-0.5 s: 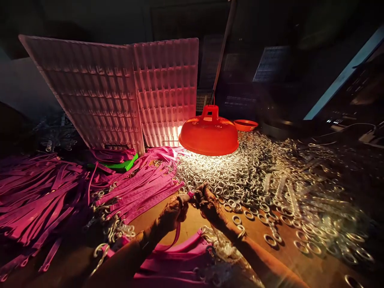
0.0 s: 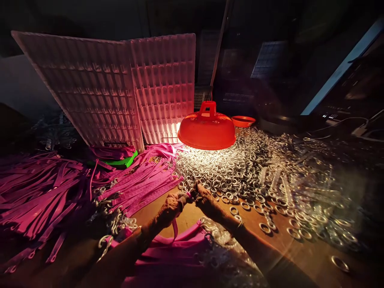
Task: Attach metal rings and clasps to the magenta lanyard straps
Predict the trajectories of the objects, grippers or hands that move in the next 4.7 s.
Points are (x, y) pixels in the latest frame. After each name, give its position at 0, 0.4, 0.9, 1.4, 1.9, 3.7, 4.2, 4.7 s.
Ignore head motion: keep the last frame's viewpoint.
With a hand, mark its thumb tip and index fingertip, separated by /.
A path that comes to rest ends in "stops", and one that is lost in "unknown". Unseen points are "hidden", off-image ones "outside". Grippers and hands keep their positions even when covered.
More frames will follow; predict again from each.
magenta lanyard strap: (175, 218) (175, 228) (186, 238) hidden hidden hidden hidden hidden
magenta lanyard strap: hidden hidden hidden hidden hidden hidden (184, 196) (176, 198)
white plastic clasp strip: hidden hidden hidden hidden hidden (282, 178) (181, 211) (181, 201)
left hand: (191, 196)/(186, 203) (191, 202)/(187, 209) (193, 224)/(192, 236) (200, 270)/(201, 281) (199, 265)/(191, 285) unknown
right hand: (194, 196)/(195, 196) (186, 189)/(190, 194) (194, 245)/(194, 233) (201, 266)/(197, 265) outside/(193, 274) (283, 181)/(278, 180) (191, 199)/(191, 201) (206, 161)/(204, 160)

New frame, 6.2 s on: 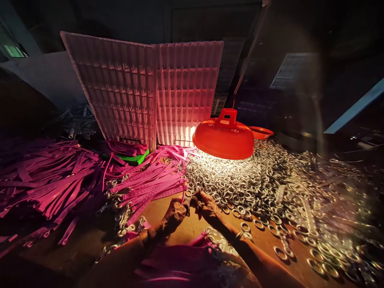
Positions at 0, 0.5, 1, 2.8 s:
right hand: (193, 201)/(194, 202) (191, 195)/(192, 199) (202, 187)/(202, 187) outside/(203, 286)

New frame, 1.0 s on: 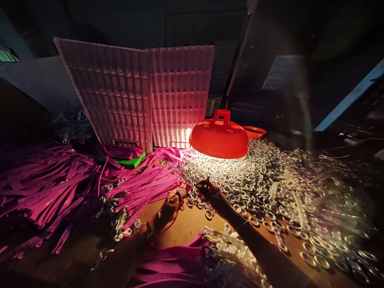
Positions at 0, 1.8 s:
left hand: (187, 191)/(187, 196) (210, 284)/outside
right hand: (198, 187)/(198, 187) outside/(200, 286)

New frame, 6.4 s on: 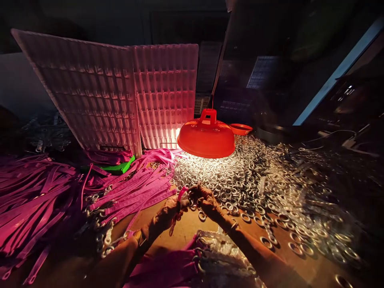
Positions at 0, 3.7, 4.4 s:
magenta lanyard strap: (180, 197) (176, 214) (190, 255)
left hand: (185, 201)/(188, 205) (189, 205)/(183, 215) (198, 263)/(190, 287)

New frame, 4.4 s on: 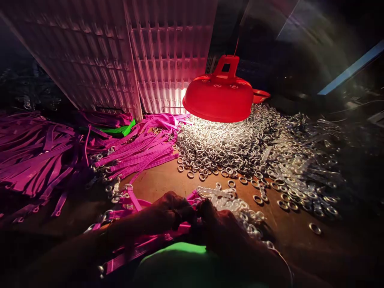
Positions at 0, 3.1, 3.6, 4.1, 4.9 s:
magenta lanyard strap: hidden (186, 165) (178, 166) (172, 163) (175, 164)
left hand: (199, 211)/(190, 226) (179, 166)/(180, 161) (183, 174)/(182, 173) (182, 165)/(180, 172) (186, 164)/(185, 170)

